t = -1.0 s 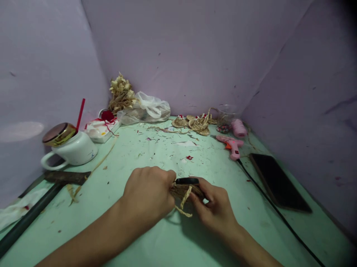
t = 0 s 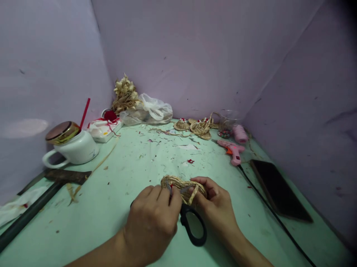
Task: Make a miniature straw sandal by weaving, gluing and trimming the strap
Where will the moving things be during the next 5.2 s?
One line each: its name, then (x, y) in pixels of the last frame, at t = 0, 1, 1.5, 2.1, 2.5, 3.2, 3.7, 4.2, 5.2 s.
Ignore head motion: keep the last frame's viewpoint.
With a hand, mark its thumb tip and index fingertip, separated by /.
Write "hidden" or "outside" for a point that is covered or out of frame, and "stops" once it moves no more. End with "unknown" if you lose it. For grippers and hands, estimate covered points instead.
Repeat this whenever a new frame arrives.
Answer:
black-handled scissors: (177, 208) (179, 204) (182, 200) (183, 197) (184, 181) (180, 191) (179, 180) hidden hidden
miniature woven straw sandal: (183, 190) (182, 187) (181, 185) (182, 184) (184, 202) (191, 188) (184, 199) (184, 202) (176, 198)
left hand: (172, 202)/(178, 190) (174, 199)/(178, 196) (178, 196)/(181, 194) (178, 192)/(180, 192) (177, 186)/(175, 190) (175, 190)/(178, 190) (176, 186)/(174, 187) unknown
right hand: (190, 188)/(190, 182) (191, 194)/(190, 187) (194, 200)/(189, 186) (192, 199)/(190, 189) (191, 197)/(188, 197) (188, 195)/(189, 182) (190, 194)/(186, 186) (190, 191)/(187, 186) (186, 190)/(185, 187)

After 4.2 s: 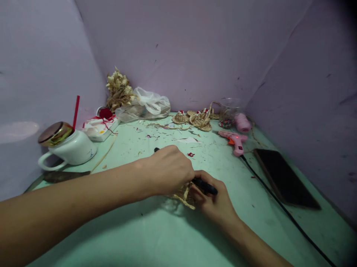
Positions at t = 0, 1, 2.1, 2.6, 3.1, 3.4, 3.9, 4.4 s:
miniature woven straw sandal: (184, 197) (175, 193) (176, 207) (169, 208) (175, 206) (175, 206) (178, 206) (188, 199)
right hand: (189, 185)/(186, 180) (185, 185)/(184, 182) (181, 193)/(181, 186) (180, 216)/(176, 210) (188, 194)/(187, 199) (189, 194)/(193, 206) (185, 192)/(185, 181) (184, 191)/(186, 188)

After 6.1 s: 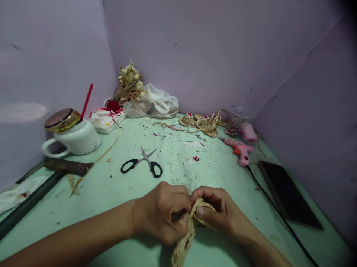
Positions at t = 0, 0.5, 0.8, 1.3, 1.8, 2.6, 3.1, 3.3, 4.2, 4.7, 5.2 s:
miniature woven straw sandal: (190, 230) (189, 229) (187, 226) (187, 224) (188, 225) (186, 226) (189, 205) (189, 205) (190, 212) (190, 212) (188, 194)
left hand: (182, 214)/(185, 224) (189, 202)/(184, 205) (192, 201)/(185, 204) (191, 198)/(187, 200) (188, 199)/(184, 203) (184, 188)/(183, 187) (191, 198)/(186, 194) (192, 197)/(186, 190) (194, 204)/(190, 199) (191, 204)/(190, 201) (188, 187)/(180, 182)
right hand: (195, 211)/(191, 207) (192, 204)/(190, 202) (192, 200)/(189, 198) (193, 199)/(190, 198) (192, 199)/(190, 199) (192, 200)/(189, 202) (216, 176)/(196, 178) (200, 190)/(191, 180) (197, 189)/(198, 195) (202, 196)/(201, 197) (195, 194)/(196, 176)

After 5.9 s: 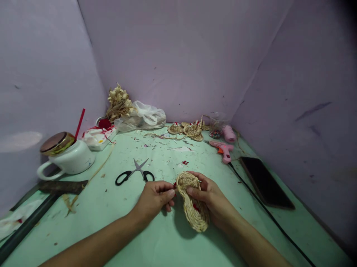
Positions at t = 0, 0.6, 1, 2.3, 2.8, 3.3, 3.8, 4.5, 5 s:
miniature woven straw sandal: (192, 201) (190, 208) (191, 205) (186, 205) (185, 212) (185, 212) stops
left hand: (178, 191)/(177, 192) (177, 195)/(172, 200) (179, 192)/(176, 196) (177, 193)/(175, 191) (176, 197)/(178, 198) (177, 192)/(176, 202) (179, 195)/(182, 186) (182, 191)/(188, 188) (182, 189)/(185, 194)
right hand: (187, 190)/(187, 174) (181, 197)/(183, 179) (182, 194)/(185, 178) (187, 195)/(191, 179) (194, 200)/(193, 202) (193, 201)/(193, 201) (194, 202)/(194, 203) (190, 194)/(186, 194) (189, 198)/(185, 193)

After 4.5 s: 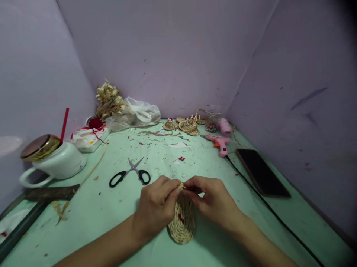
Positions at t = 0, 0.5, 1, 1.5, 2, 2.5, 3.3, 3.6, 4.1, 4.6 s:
miniature woven straw sandal: (181, 213) (181, 214) (182, 211) (182, 211) (183, 213) (176, 214) (174, 216) (174, 217) (178, 213) (178, 197)
left hand: (177, 189)/(184, 185) (178, 187)/(182, 192) (178, 186)/(179, 191) (174, 186)/(173, 193) (176, 187)/(178, 194) (168, 183)/(171, 187) (168, 188)/(173, 188) (173, 190)/(176, 187) (168, 185)/(172, 182) (167, 193)/(171, 171)
right hand: (186, 191)/(182, 192) (185, 196)/(181, 191) (201, 190)/(194, 190) (200, 194)/(192, 193) (184, 196)/(179, 189) (183, 193)/(179, 190) (181, 194)/(178, 192) (180, 194)/(180, 191) (193, 204)/(189, 203) (185, 190)/(184, 184)

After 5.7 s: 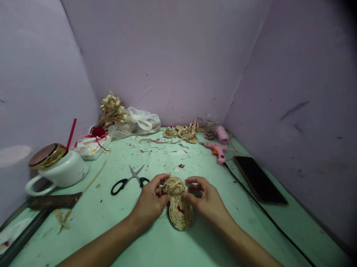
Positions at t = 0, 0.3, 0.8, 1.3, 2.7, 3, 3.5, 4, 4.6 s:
miniature woven straw sandal: (178, 203) (180, 206) (181, 216) (182, 214) (176, 197) (176, 199) (177, 200) (172, 191) (176, 192)
left hand: (170, 196)/(171, 178) (172, 199)/(173, 180) (172, 199)/(172, 183) (172, 198)/(173, 191) (169, 191)/(170, 184) (169, 191)/(168, 190) (169, 191)/(171, 193) (167, 185)/(163, 181) (167, 184)/(162, 178)
right hand: (185, 193)/(184, 183) (183, 190)/(180, 189) (181, 194)/(182, 191) (191, 179)/(189, 184) (181, 191)/(185, 189) (180, 193)/(185, 190) (187, 179)/(189, 186) (180, 188)/(183, 188) (180, 190)/(182, 190)

